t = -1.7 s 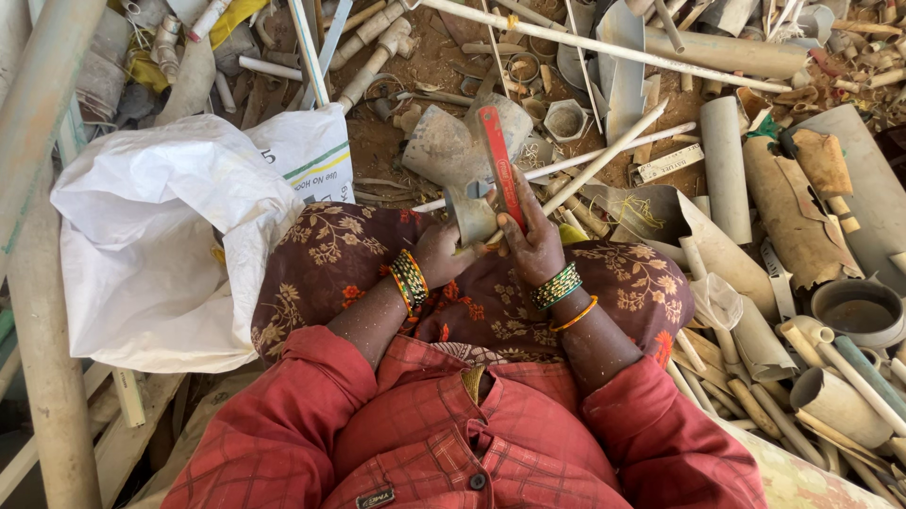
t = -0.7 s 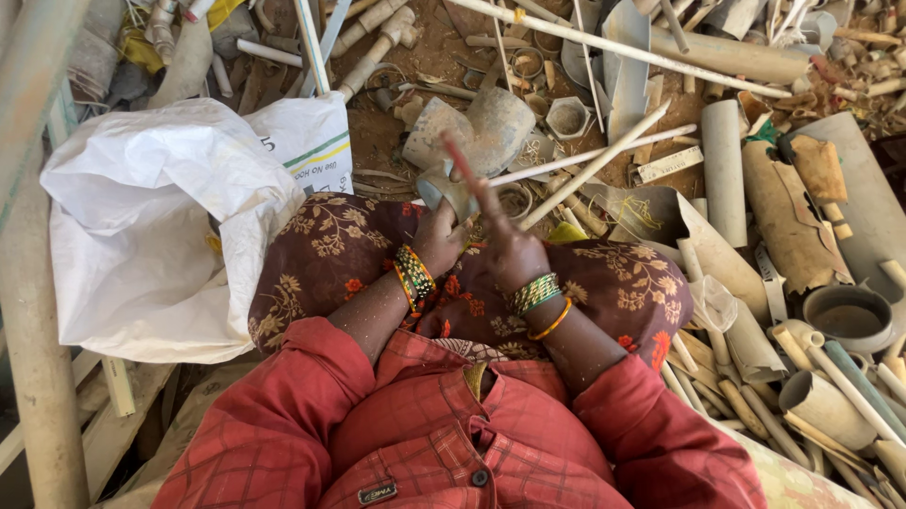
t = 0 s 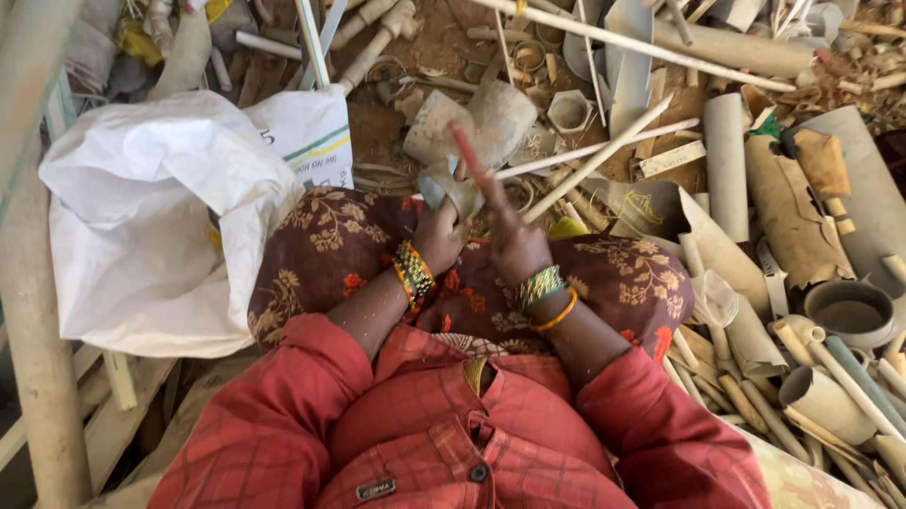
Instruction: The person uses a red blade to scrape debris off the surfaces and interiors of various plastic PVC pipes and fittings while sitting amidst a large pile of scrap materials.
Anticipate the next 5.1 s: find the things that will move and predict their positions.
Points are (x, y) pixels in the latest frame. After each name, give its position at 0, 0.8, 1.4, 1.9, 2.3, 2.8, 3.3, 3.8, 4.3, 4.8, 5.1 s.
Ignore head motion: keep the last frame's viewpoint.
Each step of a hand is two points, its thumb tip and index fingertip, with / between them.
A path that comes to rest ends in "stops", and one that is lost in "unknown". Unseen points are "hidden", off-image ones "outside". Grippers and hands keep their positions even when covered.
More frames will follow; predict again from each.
red blade with wooden handle: (476, 168) (442, 181) (470, 163) (452, 177) (487, 162) (494, 165) (535, 153) (650, 171) (693, 162) (648, 89) (558, 139)
small grey pipe fitting: (449, 189) (460, 188) (461, 193) (455, 193) (463, 196) (468, 188) (421, 162) hidden hidden hidden hidden
left hand: (471, 219)/(469, 180) (447, 213)/(463, 187) (443, 209)/(456, 177) (438, 208)/(453, 175) (446, 215)/(460, 183) (470, 207)/(469, 188) (423, 196)/(432, 192) (215, 200)/(184, 196) (483, 171)/(480, 166) (512, 186)/(518, 168) (507, 174)/(517, 156)
right hand: (494, 220)/(498, 174) (492, 238)/(472, 187) (503, 223)/(494, 176) (495, 231)/(478, 188) (506, 211)/(510, 174) (505, 198)/(503, 180) (537, 216)/(540, 202) (636, 186)/(673, 149) (682, 168)/(720, 125) (620, 113)/(620, 108) (546, 156)/(545, 152)

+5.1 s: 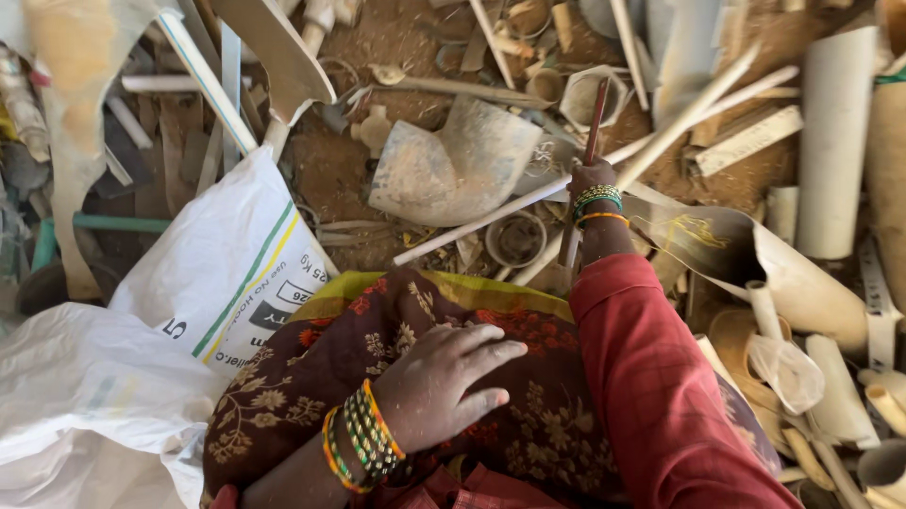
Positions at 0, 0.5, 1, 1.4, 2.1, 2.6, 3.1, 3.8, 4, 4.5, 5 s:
red blade with wooden handle: (593, 139) (599, 129) (697, 147) (768, 268) (558, 260) (480, 349) (485, 316) (458, 361) (490, 338) (485, 312) (601, 219)
curved white PVC fragment: (548, 158) (548, 158) (556, 158) (437, 264) (495, 392) (474, 324) (449, 319) (460, 322) (464, 347) (472, 335) (457, 318)
left hand: (505, 397)/(521, 346) (502, 386)/(514, 337) (464, 268)/(505, 265) (444, 304)/(449, 264) (510, 450)/(507, 381) (470, 369)/(475, 358) (457, 367)/(463, 356) (452, 373)/(464, 352) (461, 394)/(474, 370) (461, 390)/(465, 381) (449, 380)/(456, 359)
right hand: (575, 166)/(574, 155) (592, 158)/(591, 141) (651, 191)/(644, 190) (688, 287)/(684, 274) (549, 318)/(565, 276) (515, 372)/(494, 357) (522, 343)/(503, 309) (505, 373)/(486, 352) (528, 381)/(506, 355) (528, 346)/(509, 326) (556, 292)/(594, 247)

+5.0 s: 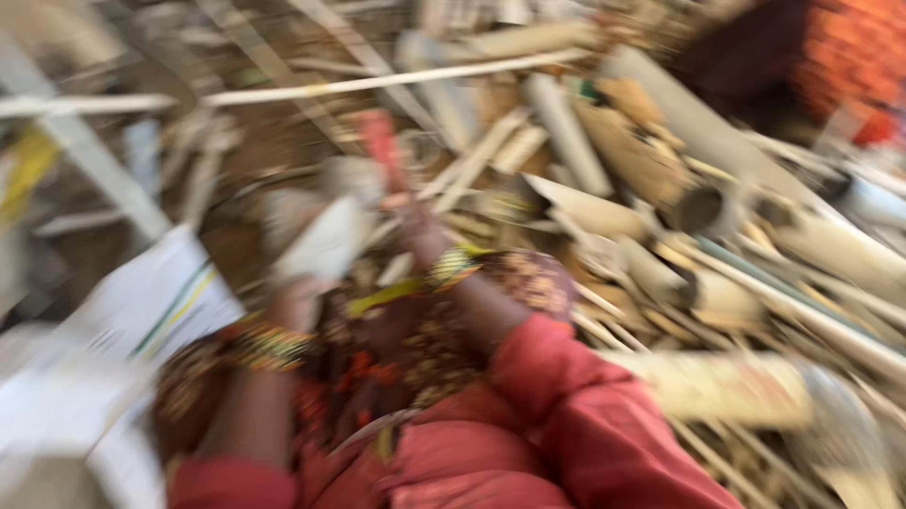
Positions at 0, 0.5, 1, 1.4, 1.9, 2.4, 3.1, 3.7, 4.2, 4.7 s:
red blade with wooden handle: (385, 156) (320, 231) (334, 235) (334, 238) (316, 259) (305, 260) (338, 279) (322, 259) (303, 278) (329, 231)
curved white PVC fragment: (324, 243) (296, 250) (302, 248) (297, 250) (234, 244) (251, 246) (243, 242) (256, 239) (265, 239) (288, 239)
left hand: (334, 286)/(335, 272) (302, 255)/(281, 232) (321, 284)/(323, 254) (231, 267)/(326, 237) (160, 275)/(223, 215) (172, 270)/(260, 209) (170, 271)/(239, 213) (191, 262)/(256, 212) (198, 257)/(250, 212) (220, 255)/(258, 219)
right hand: (390, 216)/(395, 177) (330, 277)/(332, 226) (330, 275)/(344, 201) (336, 271)/(326, 202) (364, 282)/(336, 246) (354, 295)/(320, 259) (380, 298)/(341, 265) (365, 290)/(338, 245) (354, 298)/(329, 265) (374, 268)/(350, 242)

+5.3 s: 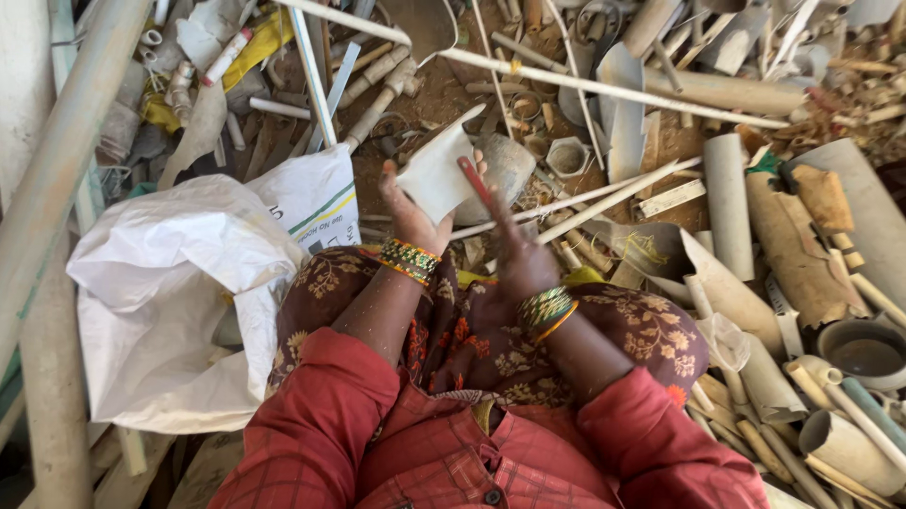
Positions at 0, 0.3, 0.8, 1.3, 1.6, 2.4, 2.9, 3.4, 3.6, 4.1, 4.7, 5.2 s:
red blade with wooden handle: (480, 188) (483, 191) (479, 198) (449, 215) (549, 164) (520, 288) (569, 194) (504, 183) (501, 186) (494, 192) (492, 187) (455, 218)
curved white PVC fragment: (437, 170) (440, 168) (445, 170) (445, 161) (443, 169) (512, 210) (467, 164) (465, 171) (464, 174) (443, 156) stops
left hand: (384, 158)/(454, 139) (386, 158)/(450, 140) (391, 163)/(451, 148) (394, 158)/(446, 141) (469, 166)/(446, 169) (505, 241)/(505, 149) (427, 166)/(466, 122) (420, 166)/(466, 142) (417, 168)/(459, 135) (394, 158)/(445, 125) (397, 157)/(448, 122) (401, 158)/(454, 131)
right hand: (499, 249)/(502, 200) (503, 256)/(496, 199) (492, 241)/(494, 198) (483, 266)/(482, 215) (531, 215)/(573, 161) (521, 232)/(524, 196) (562, 210)/(589, 170) (507, 226)/(516, 185) (509, 234)/(521, 189) (503, 237)/(513, 195) (503, 231)/(509, 182) (487, 263)/(476, 225)

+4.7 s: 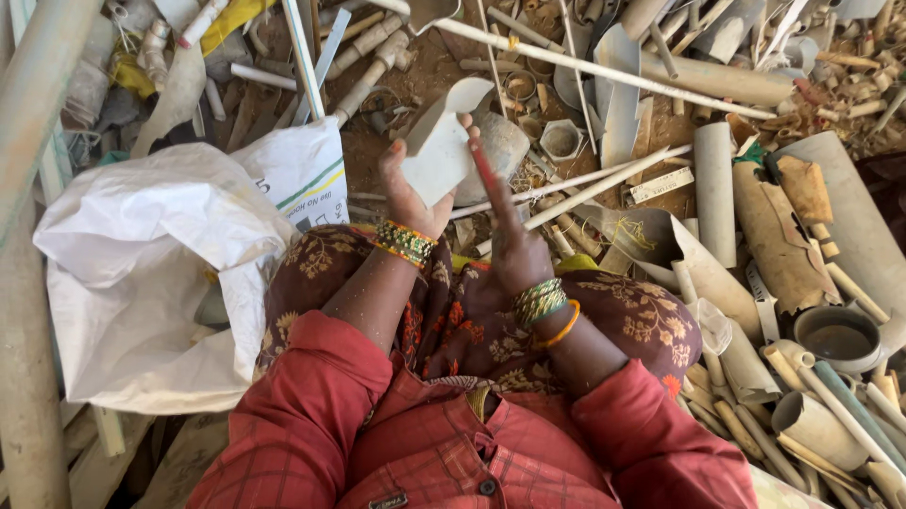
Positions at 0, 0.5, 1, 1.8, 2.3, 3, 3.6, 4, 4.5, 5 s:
red blade with wooden handle: (487, 177) (449, 209) (451, 204) (496, 177) (458, 205) (477, 200) (450, 214) (481, 185) (448, 201) (440, 203)
curved white PVC fragment: (442, 146) (444, 145) (454, 158) (468, 166) (471, 160) (457, 166) (456, 165) (456, 169) (458, 160) (461, 161)
left hand: (392, 144)/(444, 109) (395, 145)/(450, 118) (408, 153)/(466, 132) (423, 155)/(463, 139) (425, 153)/(469, 135) (416, 157)/(462, 136) (413, 157)/(462, 135) (412, 158)/(465, 143) (411, 149)/(471, 139) (422, 139)/(472, 147)
right hand: (497, 222)/(505, 172) (482, 255)/(471, 215) (477, 253)/(473, 201) (500, 220)/(515, 176) (474, 249)/(479, 202) (494, 247)/(489, 202) (472, 256)/(470, 216) (487, 223)/(499, 176) (473, 255)/(473, 201) (479, 261)/(469, 208)

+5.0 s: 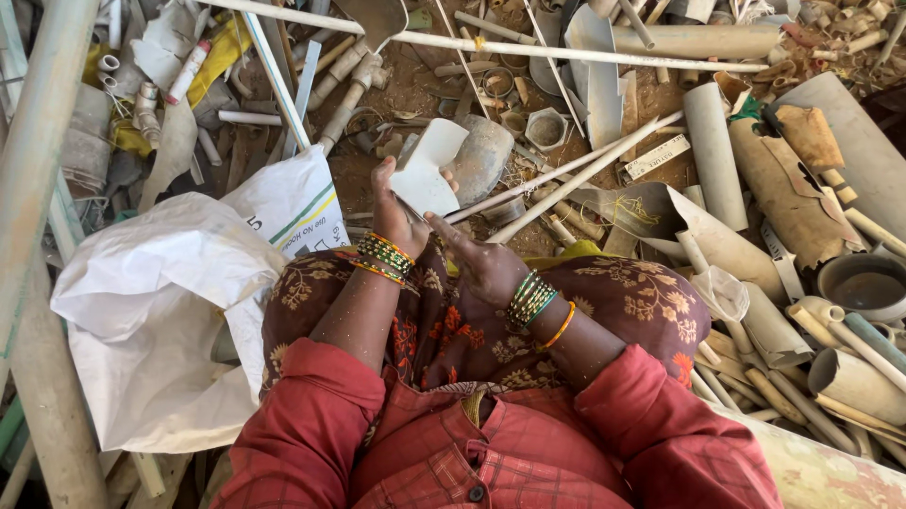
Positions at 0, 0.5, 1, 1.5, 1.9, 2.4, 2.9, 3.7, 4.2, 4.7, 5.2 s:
red blade with wooden handle: (413, 213) (472, 198) (505, 172) (466, 230) (534, 174) (410, 210) (414, 228) (464, 191) (427, 219) (449, 180) (451, 193)
curved white PVC fragment: (428, 170) (435, 170) (463, 222) (369, 192) (372, 196) (414, 204) (425, 205) (411, 207) (413, 204) (419, 209) (421, 208)
left hand: (384, 155)/(438, 153) (396, 159)/(445, 160) (457, 252)/(450, 229) (354, 209)/(359, 206) (383, 222)/(378, 199) (423, 242)/(423, 229) (424, 247)/(429, 236) (420, 240)/(424, 224) (419, 244)/(422, 227) stops
right hand: (463, 264)/(441, 215) (464, 219)/(473, 187) (489, 208)/(484, 195) (466, 259)/(454, 252) (530, 211)/(521, 193) (437, 259)/(439, 224) (446, 261)/(442, 225) (475, 242)/(484, 216) (462, 278)/(455, 232) (469, 237)/(476, 203) (470, 237)/(465, 213)

